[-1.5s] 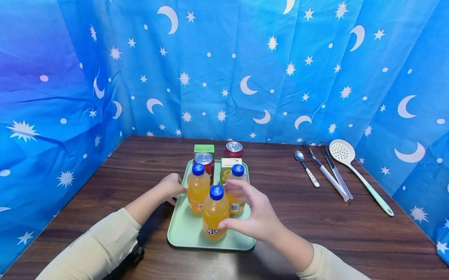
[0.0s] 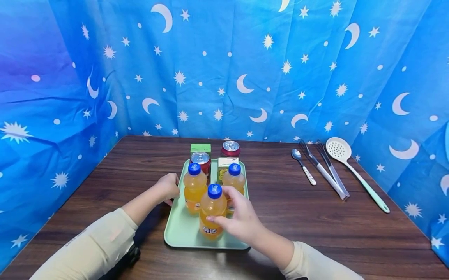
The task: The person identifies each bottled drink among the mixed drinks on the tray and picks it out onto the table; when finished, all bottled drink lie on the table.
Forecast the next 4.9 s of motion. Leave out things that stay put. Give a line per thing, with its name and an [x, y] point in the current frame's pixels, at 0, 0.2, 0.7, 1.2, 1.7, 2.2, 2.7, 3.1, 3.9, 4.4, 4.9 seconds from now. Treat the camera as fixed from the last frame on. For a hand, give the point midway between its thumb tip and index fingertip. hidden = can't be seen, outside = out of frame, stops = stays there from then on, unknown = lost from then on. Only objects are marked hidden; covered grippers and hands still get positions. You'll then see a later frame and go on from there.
orange soda bottle with blue cap: [213, 213] [215, 211] [225, 217] [246, 214] [264, 207] [270, 190] [272, 178] [273, 168] [272, 162] [272, 160] [274, 159]
right hand: [214, 203] [216, 202] [226, 206] [249, 205] [267, 197] [274, 182] [276, 168] [277, 160] [277, 154] [276, 152] [279, 150]

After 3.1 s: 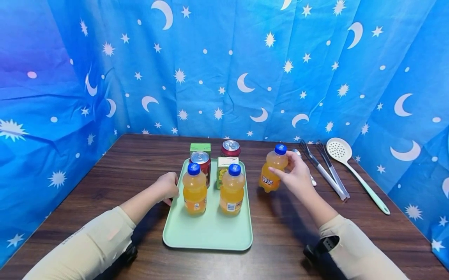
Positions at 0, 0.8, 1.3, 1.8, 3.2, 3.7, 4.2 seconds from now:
orange soda bottle with blue cap: [274, 169] [273, 163] [272, 160] stops
right hand: [278, 161] [277, 154] [277, 152] [279, 150] [290, 156] [276, 166] [262, 172]

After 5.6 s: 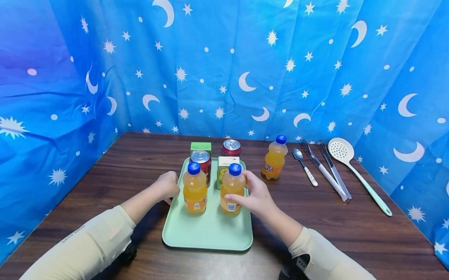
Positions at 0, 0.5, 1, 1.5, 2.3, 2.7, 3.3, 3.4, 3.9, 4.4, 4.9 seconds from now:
orange soda bottle with blue cap: [233, 191] [233, 190] [233, 190] [241, 190] [266, 188] [277, 184] [285, 184] stops
right hand: [233, 184] [233, 182] [234, 182] [242, 182] [269, 180] [281, 177] [288, 175] [287, 175] [288, 176] [288, 177] [298, 179]

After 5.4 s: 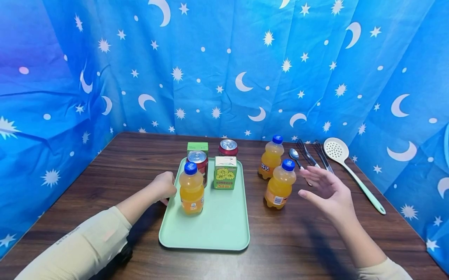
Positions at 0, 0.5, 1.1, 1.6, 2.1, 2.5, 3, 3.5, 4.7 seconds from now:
right hand: [306, 180] [289, 184] [258, 187] [238, 186] [222, 182] [215, 179] [204, 180] [196, 180] [199, 181]

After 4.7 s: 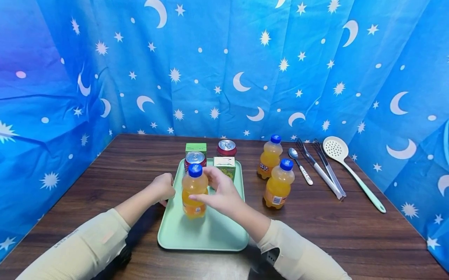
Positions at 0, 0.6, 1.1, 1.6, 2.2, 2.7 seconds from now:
orange soda bottle with blue cap: [195, 192] [209, 205] [234, 211] [254, 213] [276, 217] [283, 219]
right hand: [197, 182] [213, 195] [238, 202] [260, 204] [284, 208] [291, 209]

